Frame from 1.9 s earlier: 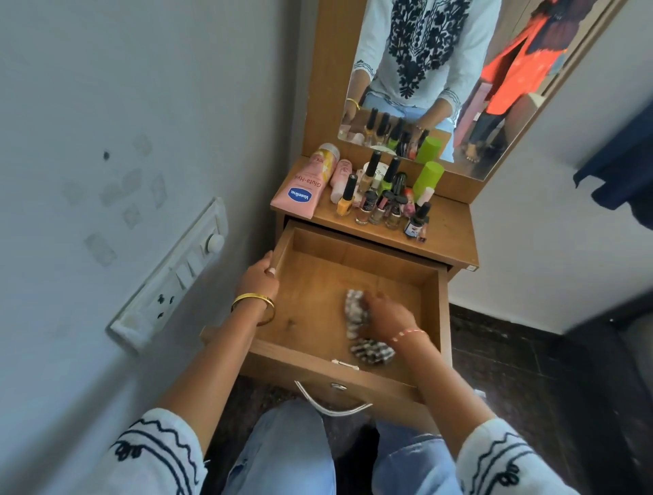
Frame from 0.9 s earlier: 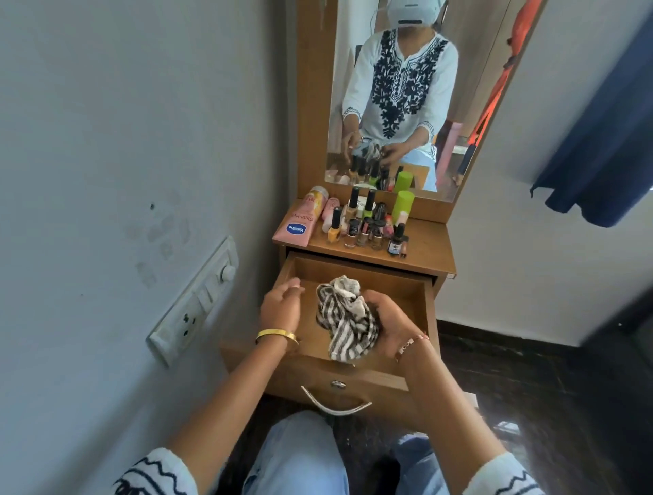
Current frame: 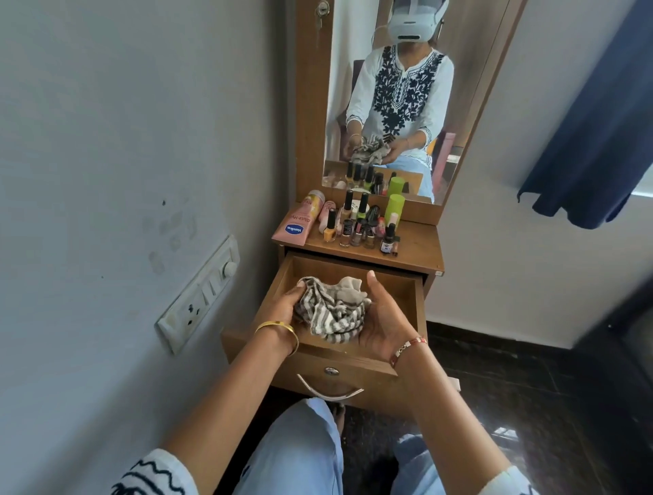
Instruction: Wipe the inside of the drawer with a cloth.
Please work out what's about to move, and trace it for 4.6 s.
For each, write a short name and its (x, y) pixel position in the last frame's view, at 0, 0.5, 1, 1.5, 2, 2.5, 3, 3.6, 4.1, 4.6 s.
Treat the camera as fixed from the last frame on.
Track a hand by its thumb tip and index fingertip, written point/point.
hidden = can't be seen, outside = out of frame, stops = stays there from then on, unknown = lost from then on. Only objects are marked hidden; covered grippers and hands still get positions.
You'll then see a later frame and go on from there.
checkered cloth: (333, 308) (336, 312) (332, 310) (333, 309) (342, 308) (340, 303) (339, 309) (337, 296) (352, 296) (414, 265)
left hand: (308, 284)/(316, 292) (311, 290)/(319, 298) (303, 293)/(310, 290) (298, 307)/(306, 299) (321, 291)/(320, 311) (334, 286)/(335, 273) (323, 282)/(310, 296) (317, 275)/(317, 275) (330, 291)/(325, 279) (393, 282)/(393, 281)
right hand: (361, 275)/(329, 297) (366, 286)/(341, 309) (354, 304)/(356, 307) (363, 287)/(356, 284) (359, 269)/(353, 267) (365, 269)/(341, 298) (358, 288)/(375, 279) (357, 289)/(359, 281) (359, 292)/(361, 288) (430, 259)/(430, 247)

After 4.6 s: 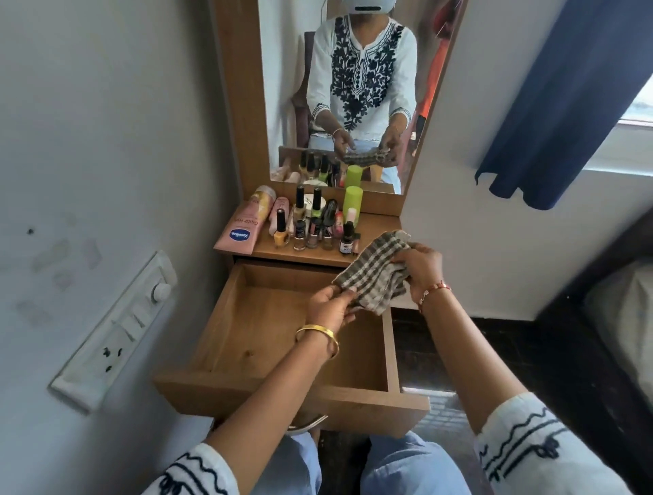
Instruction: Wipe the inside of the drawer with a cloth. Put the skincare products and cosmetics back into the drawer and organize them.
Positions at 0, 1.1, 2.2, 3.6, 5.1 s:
checkered cloth: (374, 272) (380, 236) stops
lime green bottle: (352, 201) (352, 201) (354, 201) (251, 219) (203, 264)
pink Vaseline tube: (246, 221) (246, 221) (246, 221) (272, 215) (237, 280)
left hand: (354, 290)/(354, 287) (376, 276)/(378, 247) (350, 220)/(354, 196) (265, 228)/(253, 212) (206, 261)/(217, 256)
right hand: (393, 260)/(393, 246) (388, 237)/(377, 224) (356, 190)/(353, 172) (255, 193)/(253, 192) (264, 311)/(260, 319)

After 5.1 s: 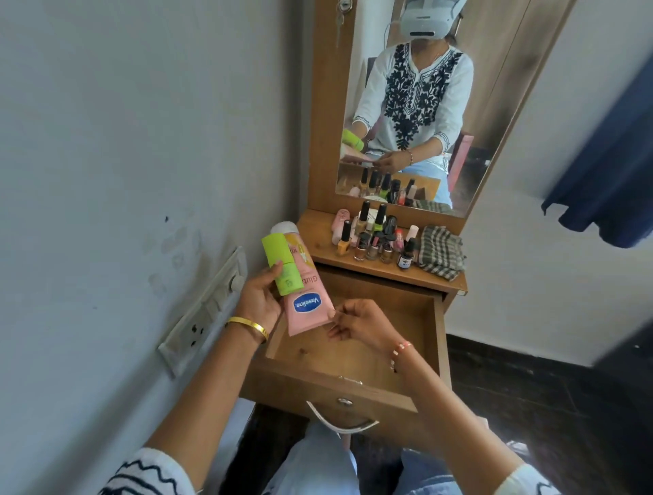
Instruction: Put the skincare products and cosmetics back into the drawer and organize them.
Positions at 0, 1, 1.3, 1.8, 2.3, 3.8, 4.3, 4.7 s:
lime green bottle: (283, 263) (299, 309) (302, 315) (335, 323) (409, 351) (412, 367) stops
pink Vaseline tube: (303, 283) (326, 363) (328, 366) (339, 369) (314, 360) (324, 362) stops
small pink bottle: (340, 225) (340, 225) (340, 225) (340, 225) (340, 225) (340, 225) (330, 222) (321, 220)
left hand: (282, 261)/(292, 258) (307, 313)/(301, 306) (311, 320)/(303, 307) (347, 337)/(332, 310) (355, 351)/(356, 340) (335, 267)/(345, 262) (293, 225)/(294, 215) (293, 232)/(294, 222)
right hand: (328, 314)/(325, 321) (337, 358)/(331, 349) (330, 357)/(329, 347) (330, 325)/(334, 307) (401, 347)/(410, 331) (362, 246)/(361, 242) (324, 219)/(323, 215) unknown

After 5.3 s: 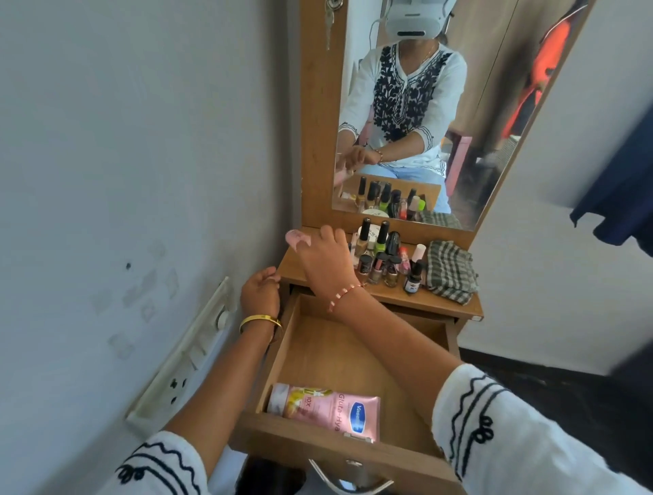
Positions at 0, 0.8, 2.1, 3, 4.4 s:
lime green bottle: (428, 408) (428, 408) (437, 390) (434, 397) (434, 397)
small pink bottle: (299, 241) (366, 368) (397, 432) stops
left hand: (272, 279)/(276, 269) (376, 381)/(370, 361) (368, 423)/(377, 419) (351, 276)/(360, 277) (348, 214)/(356, 222)
right hand: (311, 253)/(301, 234) (376, 362)/(370, 324) (432, 412)/(424, 407) (394, 275)/(390, 285) (379, 222)/(386, 225)

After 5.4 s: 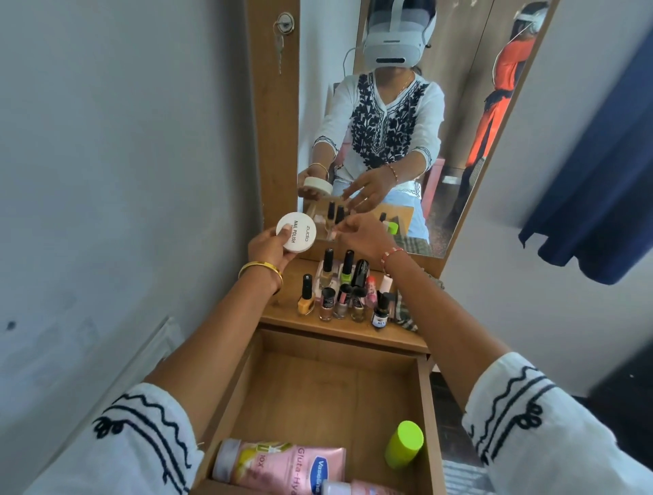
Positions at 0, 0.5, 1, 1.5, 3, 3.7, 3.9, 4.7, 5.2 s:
round white jar: (296, 232) (284, 251) (283, 254) (284, 256) (286, 375) (279, 371) (277, 368) (273, 369) (268, 376)
green nail polish bottle: (347, 270) (345, 273) (341, 274) (339, 273) (315, 380) (308, 375) (308, 375) (293, 388) (260, 394)
left hand: (291, 230)/(286, 229) (279, 250)/(273, 251) (279, 252)/(273, 253) (279, 254)/(273, 254) (285, 377)/(279, 375) (277, 375)/(275, 385) (276, 381)/(275, 384) (266, 376)/(260, 355) (231, 372)/(245, 350)
right hand: (334, 232)/(336, 242) (344, 251)/(336, 251) (330, 259)/(333, 250) (333, 258)/(337, 251) (319, 363)/(313, 358) (315, 363)/(311, 354) (320, 367)/(312, 358) (303, 381)/(297, 368) (269, 389)/(265, 374)

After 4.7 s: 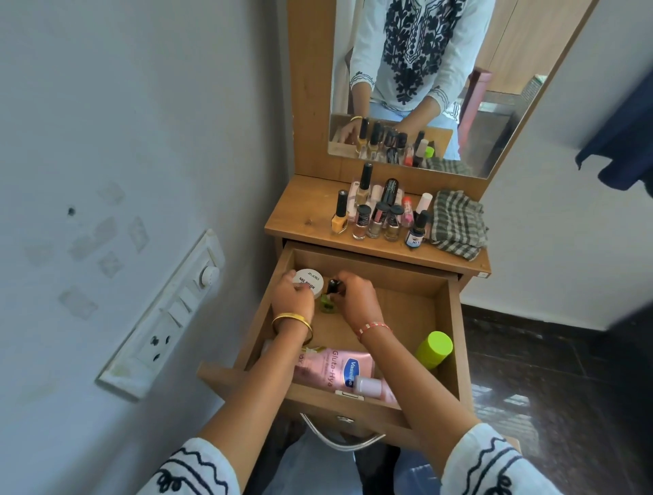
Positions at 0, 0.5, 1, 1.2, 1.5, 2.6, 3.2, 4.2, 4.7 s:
green nail polish bottle: (328, 299) (297, 302) (290, 307) (290, 307) (290, 307) (290, 307) (290, 307) hidden hidden
orange-yellow nail polish bottle: (340, 217) (340, 217) (340, 217) (340, 217) (340, 217) (317, 214) (278, 289) (305, 303) (307, 297)
beige nail polish bottle: (363, 188) (363, 188) (363, 188) (363, 188) (364, 187) (350, 186) (322, 296) (326, 310) (317, 310)
left hand: (301, 289)/(294, 271) (270, 283)/(281, 264) (272, 285)/(283, 266) (282, 264)/(292, 248) (315, 213)/(320, 200) (312, 198)/(310, 182) (274, 273)/(273, 257) (300, 300)/(306, 283) (295, 289)/(305, 278)
right hand: (336, 295)/(330, 284) (304, 300)/(299, 288) (311, 289)/(305, 281) (327, 242)/(323, 237) (366, 185)/(357, 182) (360, 173)/(359, 160) (324, 277)/(324, 272) (326, 290)/(331, 297) (320, 292)/(316, 296)

